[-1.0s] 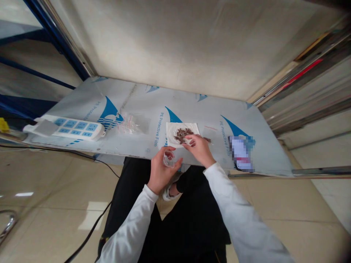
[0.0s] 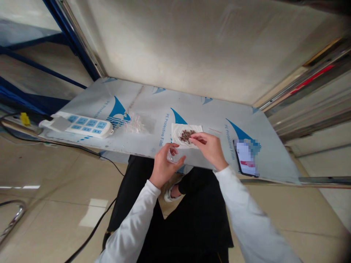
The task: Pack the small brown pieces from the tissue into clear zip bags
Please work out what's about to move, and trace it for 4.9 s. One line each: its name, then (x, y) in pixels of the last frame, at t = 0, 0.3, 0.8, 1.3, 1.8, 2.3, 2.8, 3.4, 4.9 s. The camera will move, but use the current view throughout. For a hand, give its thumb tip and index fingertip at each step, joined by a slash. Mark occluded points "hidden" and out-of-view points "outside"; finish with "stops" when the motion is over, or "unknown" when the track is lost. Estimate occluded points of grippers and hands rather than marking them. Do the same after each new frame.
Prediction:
clear zip bag with red seal: (173, 157) (181, 159) (176, 158) (181, 161) (179, 155) (182, 157) (186, 161) (190, 170) (197, 172)
small brown piece: hidden hidden hidden hidden (188, 138) (195, 140) (187, 154) hidden hidden
left hand: (183, 157)/(178, 147) (187, 160)/(186, 151) (187, 163)/(180, 147) (177, 148)/(179, 150) (170, 145)/(172, 147) (175, 149)/(177, 149) (178, 152)/(181, 150) (184, 158)/(183, 157) (195, 168)/(194, 168)
right hand: (189, 140)/(189, 139) (187, 157)/(181, 162) (179, 161)/(177, 157) (196, 137)/(193, 135) (190, 141)/(186, 139) (197, 142)/(198, 137) (191, 156)/(191, 144) (197, 161)/(195, 160) (202, 171)/(200, 168)

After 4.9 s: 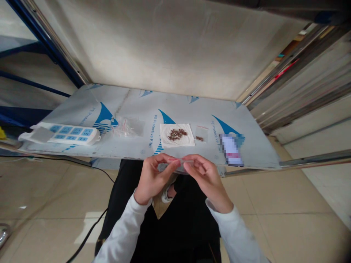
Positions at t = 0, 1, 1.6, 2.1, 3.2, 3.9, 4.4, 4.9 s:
clear zip bag with red seal: (180, 167) (201, 134) stops
clear zip bag with red seal: hidden hidden (133, 131) (155, 159) (168, 169) (164, 169) (164, 159) (166, 152)
left hand: (179, 163)/(178, 163) (133, 132)/(124, 128) (136, 135)/(137, 130) (148, 151)/(148, 149) (167, 174)/(166, 179) (171, 169)/(168, 162) (169, 160)/(168, 155) (171, 153)/(168, 149)
right hand: (185, 165)/(185, 163) (205, 127)/(213, 123) (169, 138)/(169, 131) (157, 152)/(160, 150) (173, 166)/(175, 177) (187, 131)/(186, 131) (184, 133)/(183, 132) (186, 135)/(184, 135)

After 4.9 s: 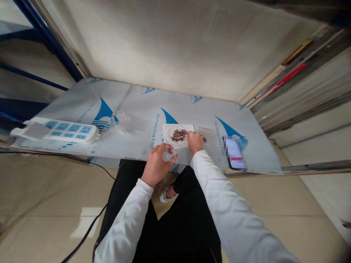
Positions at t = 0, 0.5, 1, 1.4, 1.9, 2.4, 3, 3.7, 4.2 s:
clear zip bag with red seal: (169, 154) (170, 154) (173, 157) (167, 154) (165, 153) (168, 159) (172, 159) (181, 161) (182, 170)
small brown piece: (187, 134) (180, 143) (173, 154) (171, 155) (168, 157) (165, 158) hidden hidden hidden
small brown piece: hidden hidden hidden hidden (183, 133) (185, 135) (177, 162) hidden hidden
left hand: (175, 155)/(172, 152) (177, 155)/(174, 150) (182, 157)/(178, 151) (178, 153)/(172, 148) (175, 153)/(169, 148) (181, 160)/(173, 151) (185, 165)/(174, 147) (176, 151)/(175, 152) (182, 159)/(180, 160)
right hand: (189, 136)/(187, 136) (182, 144)/(179, 139) (173, 158)/(171, 154) (188, 130)/(186, 129) (186, 133)/(184, 132) (186, 139)/(185, 135) (179, 164)/(178, 165) (187, 154)/(184, 151) (187, 160)/(186, 157)

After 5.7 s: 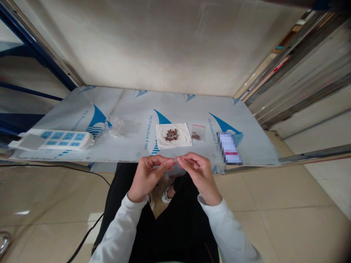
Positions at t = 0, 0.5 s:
clear zip bag with red seal: (175, 169) (196, 132)
left hand: (173, 162)/(174, 163) (111, 138)/(107, 137)
right hand: (177, 161)/(177, 162) (199, 122)/(201, 123)

